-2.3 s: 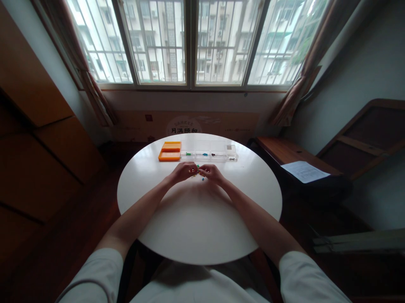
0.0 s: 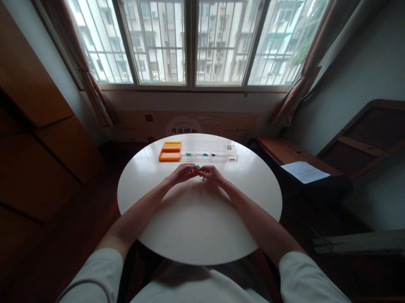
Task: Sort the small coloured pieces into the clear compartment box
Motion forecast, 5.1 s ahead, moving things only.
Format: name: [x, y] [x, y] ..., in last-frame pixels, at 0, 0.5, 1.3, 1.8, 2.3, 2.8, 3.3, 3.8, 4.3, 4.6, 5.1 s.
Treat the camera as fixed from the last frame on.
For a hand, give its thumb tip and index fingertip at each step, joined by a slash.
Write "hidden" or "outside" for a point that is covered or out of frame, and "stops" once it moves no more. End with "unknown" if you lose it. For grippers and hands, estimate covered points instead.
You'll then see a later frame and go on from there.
left hand: [200, 174]/[198, 175] [200, 174]/[197, 174] [199, 172]/[197, 172] [197, 172]/[197, 171] [198, 172]/[198, 172] [198, 172]/[198, 172] [198, 172]/[198, 172] [199, 171]/[198, 170] [198, 165]/[197, 164] [198, 166]/[197, 166] [194, 160]/[195, 163]
right hand: [198, 172]/[197, 173] [199, 172]/[198, 173] [199, 171]/[199, 171] [199, 170]/[199, 170] [200, 170]/[199, 171] [200, 171]/[199, 172] [200, 171]/[199, 172] [200, 170]/[199, 171] [200, 168]/[199, 167] [200, 168]/[199, 167] [203, 164]/[202, 163]

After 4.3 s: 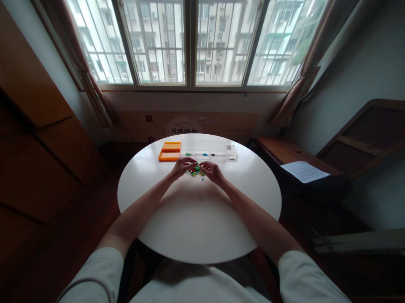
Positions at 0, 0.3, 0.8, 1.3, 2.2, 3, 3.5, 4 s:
small green piece: [199, 164] [198, 165] [201, 163] [200, 151] hidden hidden hidden hidden
left hand: [197, 165]/[197, 164] [198, 166]/[197, 166] [194, 160]/[194, 163] [180, 156]/[180, 162] [182, 157]/[182, 163] [183, 161]/[183, 159] stops
right hand: [200, 168]/[199, 167] [200, 168]/[199, 167] [203, 164]/[202, 163] [201, 152]/[201, 151] [207, 162]/[205, 163] [203, 174]/[200, 173] stops

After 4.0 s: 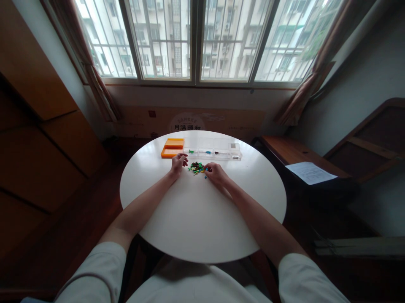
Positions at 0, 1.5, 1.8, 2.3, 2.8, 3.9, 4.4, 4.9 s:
left hand: [185, 158]/[187, 156] [186, 159]/[188, 156] [194, 163]/[195, 161] [201, 170]/[202, 168] stops
right hand: [206, 171]/[203, 170] [206, 170]/[204, 170] [206, 167]/[204, 167] [203, 168]/[204, 166] [207, 160]/[208, 166] [208, 174]/[208, 174] [203, 169]/[204, 169] [203, 168]/[204, 168]

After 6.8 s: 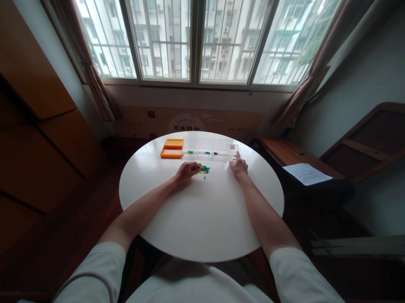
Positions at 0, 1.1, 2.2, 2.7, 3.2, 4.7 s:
small brown piece: [199, 167] [173, 152] [168, 153] stops
left hand: [201, 169]/[200, 170] [175, 152]/[174, 152] [168, 151]/[167, 151] [178, 158]/[179, 158] [184, 164]/[184, 163] [184, 164]/[184, 163]
right hand: [231, 161]/[239, 151] [233, 159]/[236, 149] [231, 160]/[233, 153] [220, 161]/[217, 160] [207, 175]/[205, 173] [201, 170]/[200, 169]

